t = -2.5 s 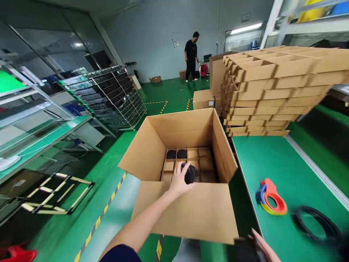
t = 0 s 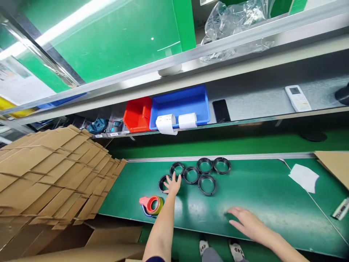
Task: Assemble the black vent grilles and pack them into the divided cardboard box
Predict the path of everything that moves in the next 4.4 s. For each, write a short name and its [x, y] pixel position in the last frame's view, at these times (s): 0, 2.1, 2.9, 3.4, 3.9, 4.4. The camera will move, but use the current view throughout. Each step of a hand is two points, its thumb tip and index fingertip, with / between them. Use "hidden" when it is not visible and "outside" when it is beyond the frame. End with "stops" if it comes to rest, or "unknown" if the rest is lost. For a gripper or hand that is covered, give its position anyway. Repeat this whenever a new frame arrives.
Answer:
round black vent grille: hidden hidden [329, 123] [303, 138] [264, 160] [198, 198]
left hand: [180, 175]/[175, 173] [305, 243]/[292, 228] unknown
right hand: [233, 217]/[227, 212] outside [312, 166]/[309, 167] unknown

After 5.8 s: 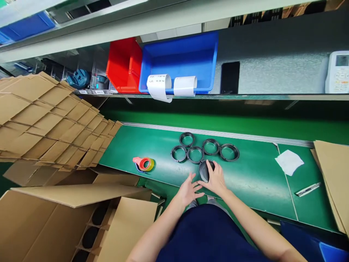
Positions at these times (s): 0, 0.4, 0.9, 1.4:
round black vent grille: [206, 171] [206, 167] [207, 183] outside
black plastic ring: [206, 172] [205, 171] [214, 178] [140, 230]
left hand: [190, 172]/[198, 174] [181, 193]/[185, 193] [192, 197]/[191, 197] outside/[103, 244]
right hand: [199, 182]/[205, 161] [200, 174]/[204, 158] [204, 185]/[206, 167] [121, 234]/[127, 223]

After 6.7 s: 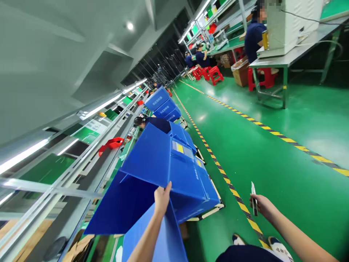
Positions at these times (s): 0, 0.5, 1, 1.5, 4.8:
blue corrugated plastic box: [145, 196] [147, 201] [121, 215] [130, 205] [150, 191]
utility knife: [254, 199] [217, 181] [147, 175] [143, 164] [210, 192]
left hand: [170, 183]/[171, 186] [108, 225]/[109, 220] [101, 228]/[98, 233] [123, 211]/[119, 199] [100, 225]/[95, 225]
right hand: [249, 195]/[251, 198] [212, 177]/[215, 180] [146, 179]/[147, 172] [148, 166]/[142, 161] [211, 194]/[211, 196]

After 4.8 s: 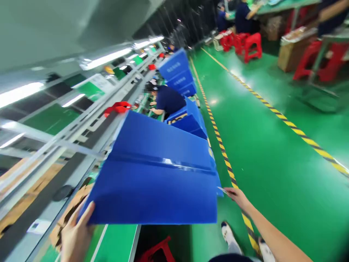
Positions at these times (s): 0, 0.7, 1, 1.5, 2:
blue corrugated plastic box: [158, 175] [109, 195] [119, 183] [134, 179] [139, 174]
utility knife: [226, 191] [145, 135] [152, 132] [134, 159] [105, 200]
left hand: [96, 202]/[92, 197] [133, 200]/[124, 192] [139, 196]/[130, 187] [137, 197]/[132, 187] [119, 194]/[129, 190]
right hand: [227, 195]/[225, 195] [144, 130]/[147, 137] [150, 128]/[153, 136] [157, 103]/[158, 108] [61, 217]/[88, 202]

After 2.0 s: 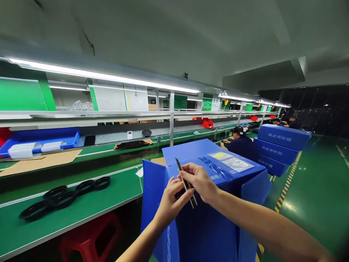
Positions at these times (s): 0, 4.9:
blue corrugated plastic box: [210, 196] [180, 165]
left hand: [193, 190]/[192, 193] [169, 174]/[176, 163]
right hand: [177, 171]/[179, 172] [171, 164]/[176, 154]

